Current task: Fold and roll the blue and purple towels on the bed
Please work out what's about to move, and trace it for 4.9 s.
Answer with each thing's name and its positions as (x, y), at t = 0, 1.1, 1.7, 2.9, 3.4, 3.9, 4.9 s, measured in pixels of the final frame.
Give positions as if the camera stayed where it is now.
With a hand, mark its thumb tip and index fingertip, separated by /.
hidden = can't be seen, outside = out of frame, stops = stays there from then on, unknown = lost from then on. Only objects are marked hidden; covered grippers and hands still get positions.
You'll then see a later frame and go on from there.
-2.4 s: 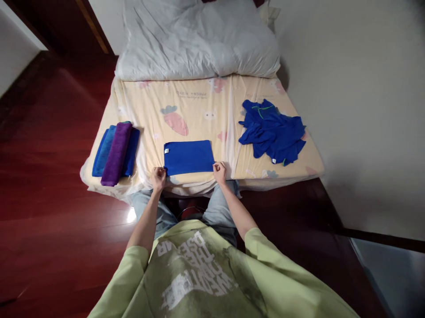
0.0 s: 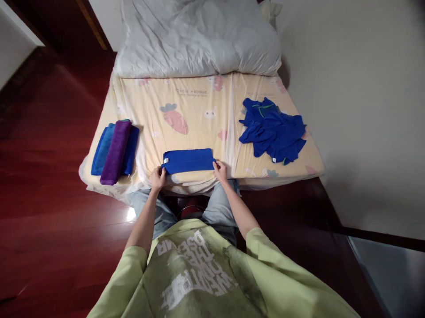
small blue towel: (189, 161) (189, 160) (188, 161) (189, 165) (189, 165) (190, 166) (168, 159)
left hand: (164, 168)/(164, 170) (165, 168)/(162, 166) (166, 170)/(169, 168) (164, 166)/(165, 170) (165, 166)/(163, 166) (168, 170)/(172, 169) (156, 183)/(162, 177)
right hand: (214, 162)/(213, 166) (213, 163)/(215, 165) (213, 163)/(209, 164) (213, 161)/(212, 165) (212, 162)/(213, 165) (212, 165)/(209, 164) (188, 139)/(184, 139)

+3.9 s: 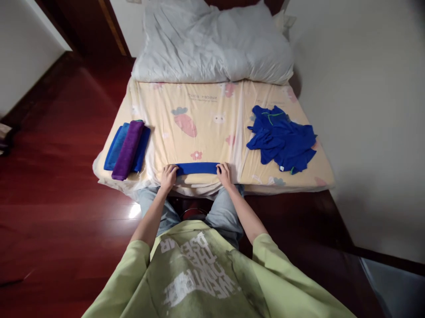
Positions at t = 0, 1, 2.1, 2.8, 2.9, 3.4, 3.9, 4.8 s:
small blue towel: (197, 168) (176, 159) (149, 150) stops
long blue towel: hidden hidden hidden (271, 135) (270, 136) (259, 145) (225, 167) (202, 179)
left hand: (176, 170)/(179, 169) (163, 182)/(169, 176) (160, 195)/(163, 187) (163, 199)/(163, 198) (163, 199)/(164, 198) (170, 198)/(170, 194) (213, 174)/(211, 161) (200, 171)/(200, 169)
right hand: (218, 168)/(215, 167) (197, 141)/(193, 141) (189, 144)/(190, 138) (257, 149)/(254, 146) (258, 149)/(255, 146) (247, 153)/(246, 146) (231, 164)/(233, 154) (201, 183)/(200, 172)

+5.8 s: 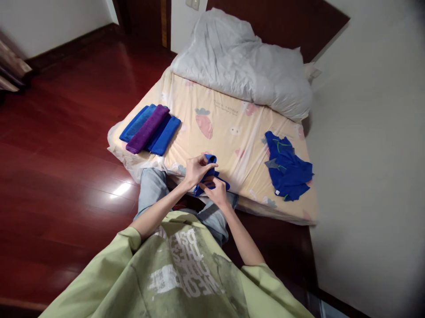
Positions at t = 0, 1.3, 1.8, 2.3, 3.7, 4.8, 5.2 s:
long blue towel: (210, 175) (241, 174) (246, 174) (216, 157) (244, 170) (234, 151) (223, 163)
left hand: (219, 162)/(206, 167) (189, 158)/(194, 158) (182, 133)/(179, 131) (153, 107)/(154, 108) (150, 113)/(142, 110) (168, 144)/(171, 146) (165, 161)/(165, 164)
right hand: (200, 182)/(204, 183) (300, 172)/(294, 169) (309, 179)/(313, 183) unknown

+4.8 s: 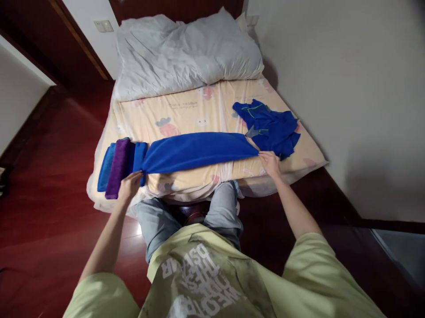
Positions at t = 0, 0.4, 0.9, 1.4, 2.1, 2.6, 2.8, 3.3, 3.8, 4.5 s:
long blue towel: (201, 150) (202, 163) (201, 163) (202, 165) (201, 160) stops
left hand: (140, 177)/(145, 176) (149, 192)/(152, 194) (154, 170)/(156, 170) (156, 151)/(157, 149) (159, 147)/(157, 142) (168, 150)/(160, 145) (188, 158)/(183, 148) (176, 163)/(169, 156) (170, 170)/(162, 163) (169, 170)/(161, 163)
right hand: (260, 156)/(256, 157) (257, 175)/(253, 176) (249, 154)/(246, 151) (243, 137)/(242, 136) (243, 133)/(244, 131) (238, 139)/(242, 134) (216, 150)/(219, 139) (227, 153)/(230, 145) (246, 158)/(250, 152) (235, 141)/(239, 136)

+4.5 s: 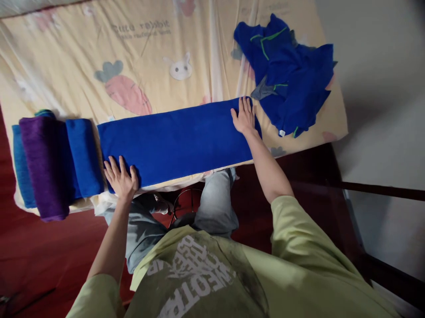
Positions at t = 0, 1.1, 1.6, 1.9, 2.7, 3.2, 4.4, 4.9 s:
left hand: (134, 167)/(120, 156) (173, 223)/(178, 221) (175, 222)/(180, 218) (176, 222)/(181, 218) (176, 115)/(179, 110) (179, 111)/(179, 112) (176, 108)/(180, 106) (173, 104)/(177, 100)
right hand: (234, 110)/(240, 98) (195, 184)/(195, 180) (194, 179)/(194, 175) (194, 173)/(194, 177) (193, 173)/(192, 176) (192, 173)/(191, 178) (192, 175)/(190, 177) (193, 177)/(190, 179)

